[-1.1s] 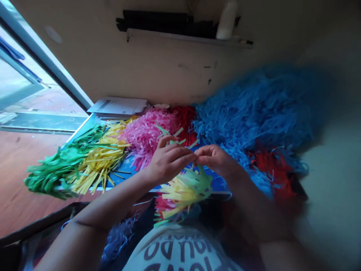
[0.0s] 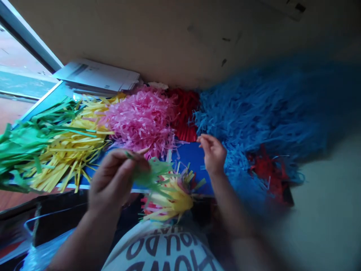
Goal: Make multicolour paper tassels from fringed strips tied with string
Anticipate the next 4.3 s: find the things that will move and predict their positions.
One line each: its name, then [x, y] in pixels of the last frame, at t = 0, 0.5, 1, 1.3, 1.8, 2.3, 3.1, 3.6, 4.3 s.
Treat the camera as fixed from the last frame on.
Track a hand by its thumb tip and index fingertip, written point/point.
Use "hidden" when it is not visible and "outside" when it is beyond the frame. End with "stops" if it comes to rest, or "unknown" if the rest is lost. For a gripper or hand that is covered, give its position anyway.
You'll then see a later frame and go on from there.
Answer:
green fringed paper tassel: [148, 172] [143, 197] [161, 201] [159, 210] [180, 178] [174, 178] [182, 182] [195, 183] [188, 216]
white string: [186, 142] [224, 198] [227, 201] [226, 206] [226, 204] [225, 202] [236, 198] [240, 194] [221, 189]
left hand: [143, 161]/[145, 161] [164, 159]/[160, 170] [183, 171]/[183, 172] [183, 172]/[183, 173] [181, 176]/[183, 174] [182, 179]/[182, 175] [190, 181]/[191, 178] [205, 183]/[204, 183] [190, 197]/[200, 205]
right hand: [201, 139]/[197, 135] [207, 133]/[205, 132] [193, 168]/[195, 163] [191, 171]/[195, 168] [190, 174]/[190, 173] [191, 176]/[191, 173] [196, 179]/[194, 179] [206, 184]/[202, 185] [288, 161]/[288, 161]

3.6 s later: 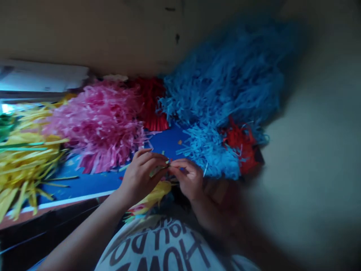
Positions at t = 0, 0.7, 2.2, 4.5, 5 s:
green fringed paper tassel: [158, 170] [137, 204] outside hidden hidden
white string: [205, 169] [204, 170] outside hidden hidden
left hand: [168, 167]/[168, 168] [142, 184]/[149, 190] outside [131, 217]/[139, 203] outside
right hand: [169, 168]/[167, 170] [254, 129]/[255, 129] outside unknown

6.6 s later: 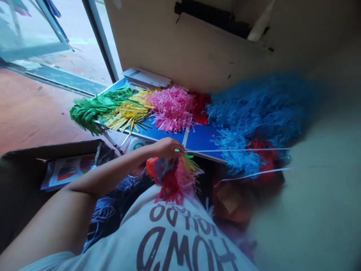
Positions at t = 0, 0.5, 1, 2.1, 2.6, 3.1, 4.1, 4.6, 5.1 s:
green fringed paper tassel: [189, 162] [161, 157] [163, 163] [166, 148] [162, 154] hidden hidden hidden hidden
multicolour paper tassel bunch: [172, 175] [138, 161] [143, 169] [146, 160] [138, 128] [187, 138] [167, 169] [164, 162] [161, 155]
white string: [237, 150] [215, 158] [232, 177] [146, 140] [174, 161] [163, 173] [198, 155] [199, 168] [197, 176]
left hand: [183, 154]/[184, 154] [147, 145]/[147, 145] [158, 154]/[162, 155] [121, 137]/[119, 139] [157, 148]/[163, 146] unknown

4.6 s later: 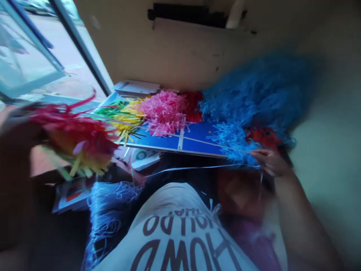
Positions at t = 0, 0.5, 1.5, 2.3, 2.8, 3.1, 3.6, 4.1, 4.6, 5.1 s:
multicolour paper tassel bunch: [155, 168] [152, 162] [165, 168] [170, 160] [129, 151] [108, 147] [138, 149] [176, 152] [157, 124] [171, 173]
white string: [197, 167] [192, 177] hidden hidden hidden [186, 153] [148, 145] [164, 144] [158, 150] [185, 163]
right hand: [250, 154]/[248, 154] [220, 164]/[217, 144] [156, 169]/[157, 143] [166, 152]/[167, 144] unknown

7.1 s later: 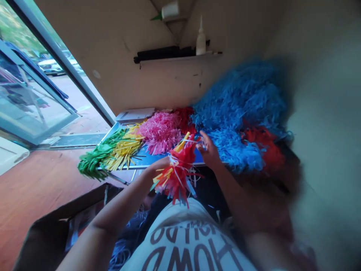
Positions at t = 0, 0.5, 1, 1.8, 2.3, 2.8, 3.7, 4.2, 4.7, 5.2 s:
multicolour paper tassel bunch: hidden [189, 152] [197, 150] [196, 146] stops
white string: [183, 154] [188, 141] [195, 143] [186, 137] hidden hidden hidden hidden hidden hidden
white printed packaging card: [135, 114] [135, 114] [135, 114] [136, 104] [136, 95] [184, 166] [188, 175] stops
right hand: [197, 148]/[196, 140] [189, 150]/[190, 145] [197, 140]/[201, 130] [188, 146]/[188, 130] [178, 139]/[179, 132] [189, 164]/[191, 166] [197, 181]/[194, 180] [195, 162]/[195, 164] [187, 166]/[188, 165] [212, 154]/[202, 155]

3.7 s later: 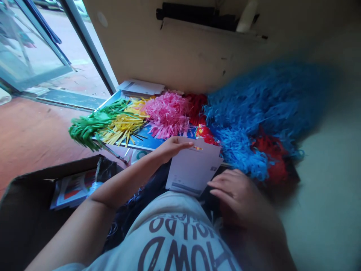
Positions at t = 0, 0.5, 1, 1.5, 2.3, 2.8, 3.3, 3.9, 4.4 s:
white printed packaging card: [193, 167] [196, 170] [190, 172] [192, 171] [196, 174] [199, 178] [198, 179] [170, 170] [143, 160]
left hand: [197, 143]/[195, 145] [200, 160]/[200, 155] [195, 152]/[201, 155] [192, 153]/[198, 136] [191, 153]/[195, 148] [193, 160]/[196, 153] [189, 161]/[192, 158] [167, 150]/[166, 142] [144, 149]/[146, 142]
right hand: [210, 180]/[206, 178] [208, 158]/[207, 160] [199, 160]/[199, 159] [233, 155]/[216, 152] [198, 158]/[191, 161] [197, 163]/[193, 167] [200, 167]/[193, 165] [159, 190]/[173, 157] [131, 185]/[146, 154]

